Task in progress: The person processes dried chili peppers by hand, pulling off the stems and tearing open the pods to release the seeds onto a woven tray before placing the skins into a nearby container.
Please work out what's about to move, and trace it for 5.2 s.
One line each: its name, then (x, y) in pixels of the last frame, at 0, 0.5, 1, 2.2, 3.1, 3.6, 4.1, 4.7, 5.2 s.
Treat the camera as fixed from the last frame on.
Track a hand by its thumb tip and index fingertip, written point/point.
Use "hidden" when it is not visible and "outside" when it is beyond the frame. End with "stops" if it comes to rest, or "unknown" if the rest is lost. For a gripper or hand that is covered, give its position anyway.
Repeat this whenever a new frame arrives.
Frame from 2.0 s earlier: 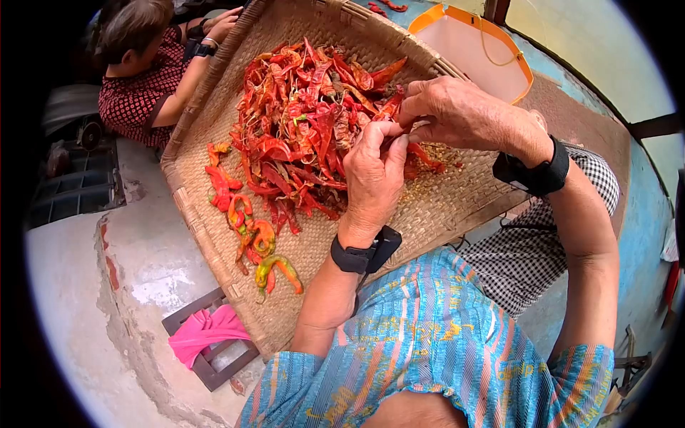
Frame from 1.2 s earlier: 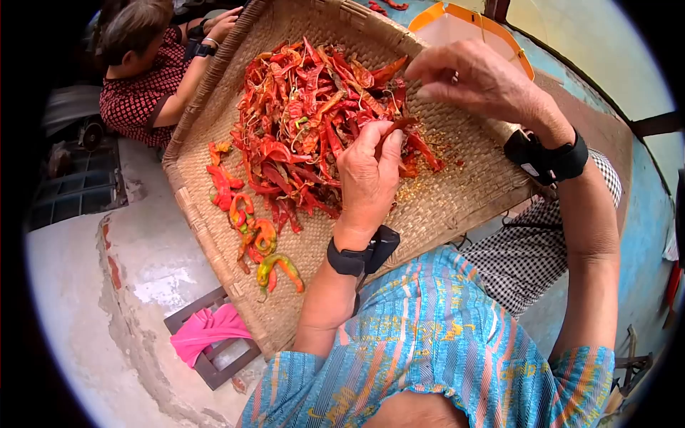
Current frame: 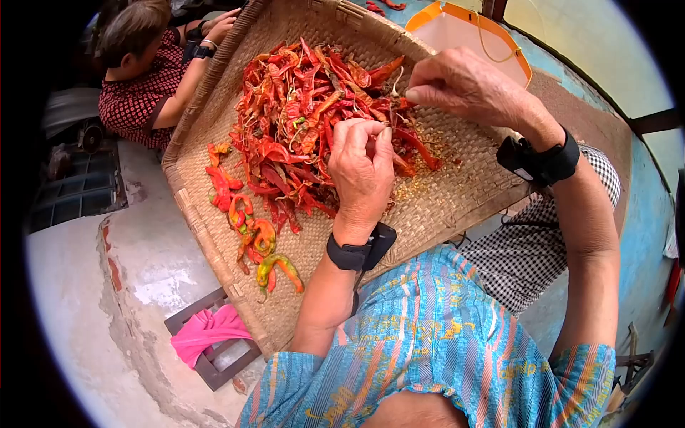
chili scrap with pale stem: (398, 90) (426, 23) hidden hidden hidden hidden hidden hidden hidden
flat orange chili: hidden hidden hidden hidden hidden (380, 114) (406, 64) (457, 16) hidden
brownish dried chili: hidden hidden hidden hidden hidden hidden (393, 142) (400, 141) (381, 113)
left hand: (387, 127)/(381, 129) (367, 126)/(359, 116) (392, 150)/(387, 132) (401, 111)/(400, 106) (398, 155)/(408, 141) (387, 121)/(383, 111) (378, 131)/(375, 123) (394, 150)/(396, 130) (383, 122)/(383, 111)
right hand: (408, 93)/(420, 88) (422, 49)/(430, 41) (441, 51)/(438, 34) (424, 93)/(411, 63) outside (404, 125)/(396, 100) (399, 91)/(398, 84) (476, 17)/(472, 4) (395, 134)/(393, 114)

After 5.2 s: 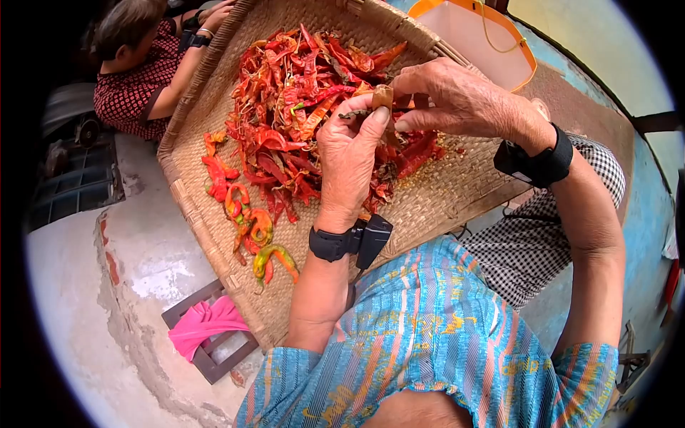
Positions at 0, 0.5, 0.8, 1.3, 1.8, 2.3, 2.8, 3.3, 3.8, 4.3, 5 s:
brownish dried chili: (381, 98) (394, 67) hidden hidden hidden hidden hidden hidden hidden hidden hidden
blackened thin chili: hidden hidden hidden hidden hidden hidden hidden (375, 123) (394, 128) outside hidden
orange-brown dried chili: hidden hidden hidden hidden hidden hidden hidden hidden hidden (408, 141) (388, 106)
left hand: (383, 107)/(383, 97) (384, 126)/(378, 112) (389, 172)/(389, 150) (394, 132)/(387, 121) (388, 126)/(384, 118) (354, 70)/(338, 48) (384, 118)/(390, 94) (368, 134)/(362, 119) (387, 134)/(384, 126) (404, 152)/(398, 132) (371, 114)/(369, 99)
right hand: (396, 120)/(394, 100) (397, 86)/(395, 80) outside (402, 146)/(399, 125) (403, 130)/(409, 119) (468, 2)/outside (450, 28)/(449, 19) (413, 97)/(404, 81) (402, 130)/(402, 115) (464, 2)/outside (388, 132)/(385, 118)

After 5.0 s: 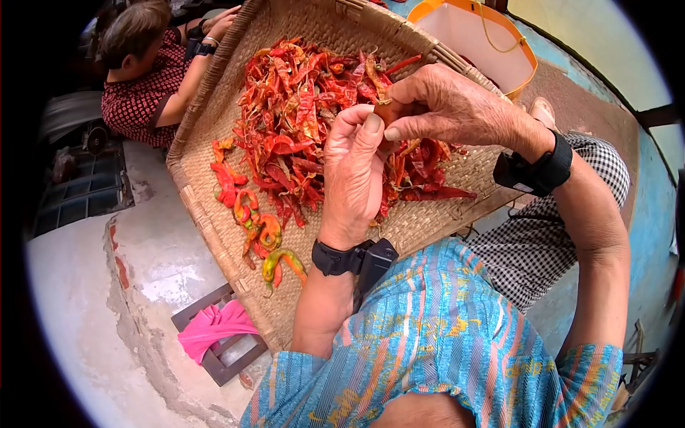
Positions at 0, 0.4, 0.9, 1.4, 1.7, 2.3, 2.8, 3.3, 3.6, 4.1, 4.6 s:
red chili with green stem: hidden hidden hidden (373, 142) (378, 142) (382, 132) (383, 84) (460, 10) (471, 26) hidden hidden
orange-red dried chili: hidden hidden hidden hidden hidden hidden (371, 158) (382, 161) (377, 132) (403, 115) hidden
left hand: (371, 119)/(370, 105) (409, 143)/(402, 133) (396, 139)/(390, 136) (351, 135)/(345, 125) (363, 146)/(365, 133) (368, 138)/(367, 127) (345, 142)/(340, 129) (373, 172)/(361, 163) (364, 149)/(363, 150) (403, 119)/(403, 119) (400, 167)/(389, 148)
right hand: (388, 137)/(385, 124) outside (420, 107)/(419, 92) (435, 15)/(447, 16) outside (400, 114)/(403, 99) (403, 86)/(409, 78) outside (471, 10)/outside (408, 114)/(414, 108) (456, 15)/(455, 5)

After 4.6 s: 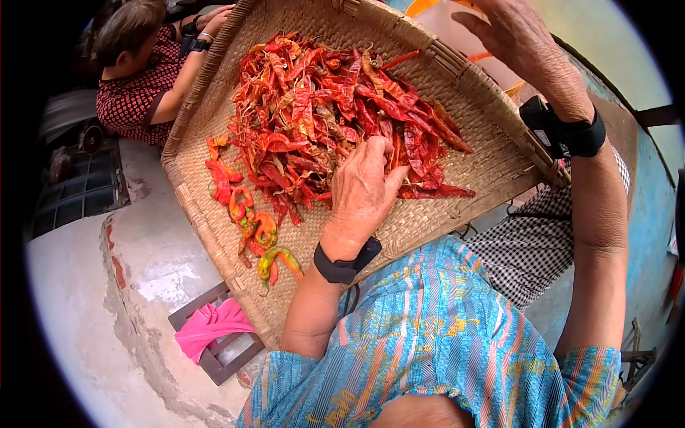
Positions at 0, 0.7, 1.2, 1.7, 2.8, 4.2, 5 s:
orange dried chili: hidden (394, 120) (442, 16) hidden hidden hidden hidden
pale orange dried chili: hidden hidden (373, 123) (401, 127) hidden hidden hidden
left hand: (398, 164)/(386, 145) (390, 143)/(375, 132) (373, 141)/(369, 131) (397, 133)/(392, 122) (403, 161)/(401, 160) (401, 157)/(407, 145) (378, 118)/(379, 110)
right hand: (457, 10)/(457, 0) (380, 150)/(397, 132) (448, 9)/outside (387, 109)/(397, 99) (426, 127)/(423, 118) outside (396, 144)/(399, 129)

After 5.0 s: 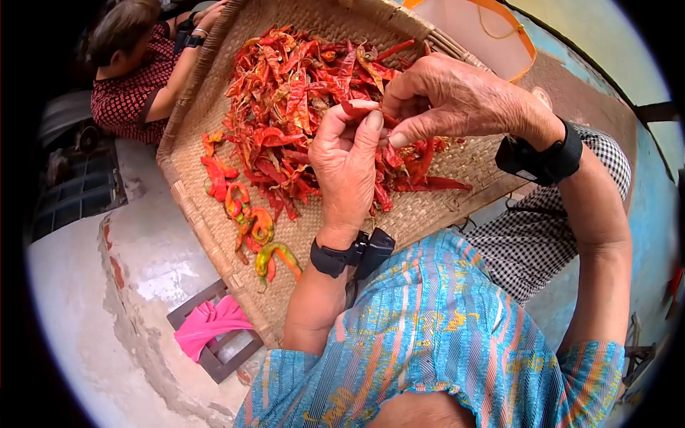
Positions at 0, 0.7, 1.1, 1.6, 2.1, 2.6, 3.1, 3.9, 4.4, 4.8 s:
short red dried chili: (362, 111) (465, 25) hidden hidden hidden hidden hidden hidden hidden hidden
long dark red chili: (435, 184) (435, 184) (435, 184) (435, 184) (441, 182) (363, 98) hidden hidden hidden hidden
slender orange-red chili: hidden hidden hidden hidden hidden (418, 136) (420, 134) (403, 132) outside hidden
long orange chili: (434, 75) (434, 75) (434, 75) (434, 75) (434, 75) (434, 75) (434, 75) (432, 66) (431, 61) (424, 60)
left hand: (374, 109)/(375, 101) (419, 176)/(421, 167) (403, 148)/(397, 141) (406, 141)/(397, 133) (425, 184)/(431, 167) (377, 111)/(378, 102) (404, 133)/(403, 111) (397, 102)/(378, 87) (455, 104)/(456, 81) (422, 110)/(419, 104)
right hand: (393, 135)/(396, 121) outside (414, 57)/(419, 46) (393, 113)/(400, 106) (406, 113)/(408, 106) (380, 126)/(394, 108) outside (386, 93)/(392, 84) outside outside

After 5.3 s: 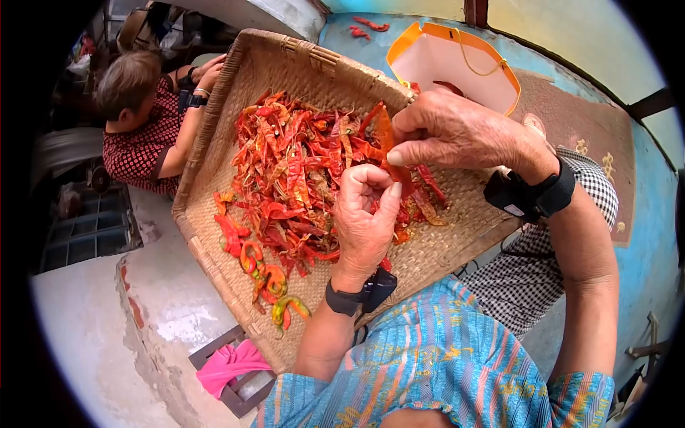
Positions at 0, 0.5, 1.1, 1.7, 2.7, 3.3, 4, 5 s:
long orange chili: (390, 144) (454, 31) hidden hidden hidden hidden hidden hidden
bright red wrinkled chili: hidden hidden (368, 171) (437, 54) hidden hidden hidden hidden
red dried chili: hidden hidden hidden hidden (391, 170) (397, 178) (455, 46) hidden
left hand: (397, 182)/(383, 173) (413, 179)/(420, 164) (390, 163)/(381, 152) (416, 196)/(413, 169) (407, 204)/(399, 186) (381, 194)/(380, 187) (399, 203)/(393, 185) (384, 184)/(380, 179)
right hand: (393, 162)/(416, 147) (449, 34)/(457, 34) (396, 166)/(395, 148) (437, 44)/(444, 53) (421, 75)/(414, 64) (402, 182)/(392, 172) (452, 31)/(461, 30) (391, 190)/(394, 175)

